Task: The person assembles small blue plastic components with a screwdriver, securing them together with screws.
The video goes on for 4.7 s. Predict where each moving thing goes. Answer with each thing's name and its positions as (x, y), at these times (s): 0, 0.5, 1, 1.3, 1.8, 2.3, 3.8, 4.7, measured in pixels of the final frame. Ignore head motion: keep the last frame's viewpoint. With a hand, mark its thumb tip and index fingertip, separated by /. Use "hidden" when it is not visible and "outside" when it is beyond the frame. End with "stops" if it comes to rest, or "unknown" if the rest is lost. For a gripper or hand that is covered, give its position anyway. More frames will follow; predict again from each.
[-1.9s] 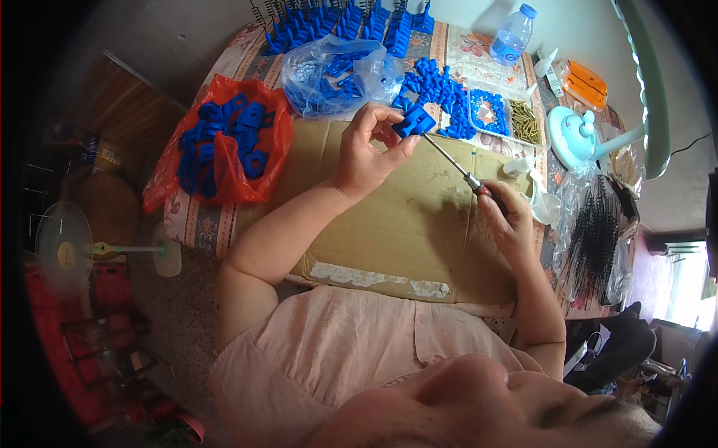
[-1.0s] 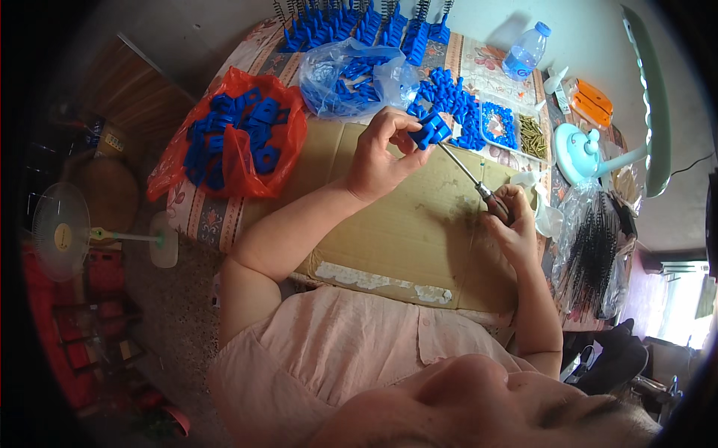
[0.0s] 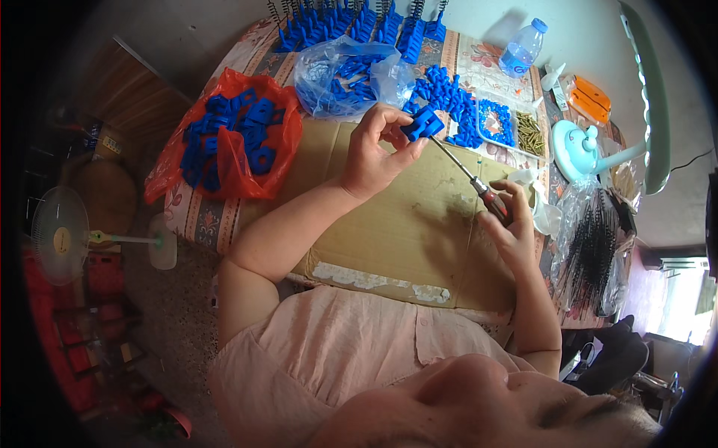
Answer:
blue plastic clip assembly: (423, 124) (422, 124) (423, 125) (422, 124) (421, 124) (430, 131) (428, 154) (427, 157)
left hand: (421, 144)/(407, 123) (421, 144)/(407, 123) (422, 145)/(409, 125) (420, 144)/(408, 123) (422, 144)/(408, 123) (426, 147)/(422, 116) (427, 159)/(437, 146) (429, 162)/(437, 150)
right hand: (484, 209)/(491, 191) (484, 211)/(489, 187) (489, 206)/(493, 188) (491, 210)/(494, 194) (496, 204)/(495, 192) stops

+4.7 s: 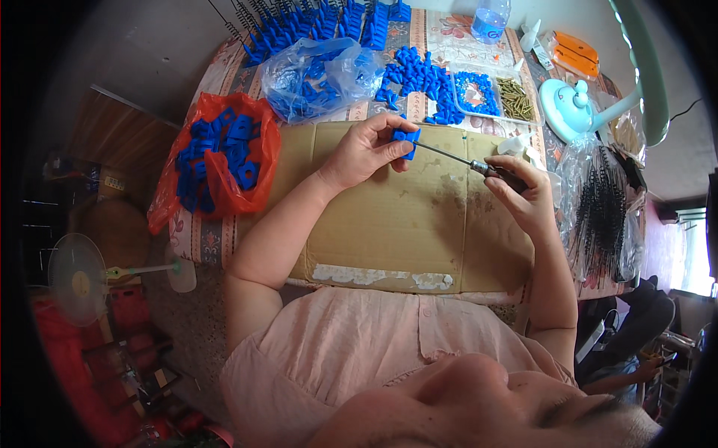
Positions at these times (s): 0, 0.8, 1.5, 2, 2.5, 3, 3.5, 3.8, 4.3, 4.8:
blue plastic clip assembly: (406, 142) (407, 144) (393, 119) (437, 159) (447, 188) (449, 191) (450, 193) (448, 188) (422, 143) (418, 137)
screwdriver with dark handle: (473, 165) (474, 170) (481, 155) (471, 182) (464, 180) (464, 180) (464, 180) (464, 180) (474, 179) (479, 175)
left hand: (409, 147)/(415, 133) (410, 150)/(415, 136) (394, 124)/(398, 110) (433, 169)/(439, 139) (440, 204)/(449, 177) (445, 206)/(453, 180) (444, 206)/(454, 182) (445, 199)/(454, 174) (416, 148)/(424, 130) (405, 135)/(421, 124)
right hand: (490, 178)/(489, 163) (495, 172)/(486, 174) (495, 169)/(490, 167) (487, 199)/(495, 191) (462, 211)/(465, 191) (460, 212)/(464, 197) (462, 210)/(466, 199) (464, 212)/(470, 198) (483, 193)/(492, 186) (487, 188)/(488, 174)

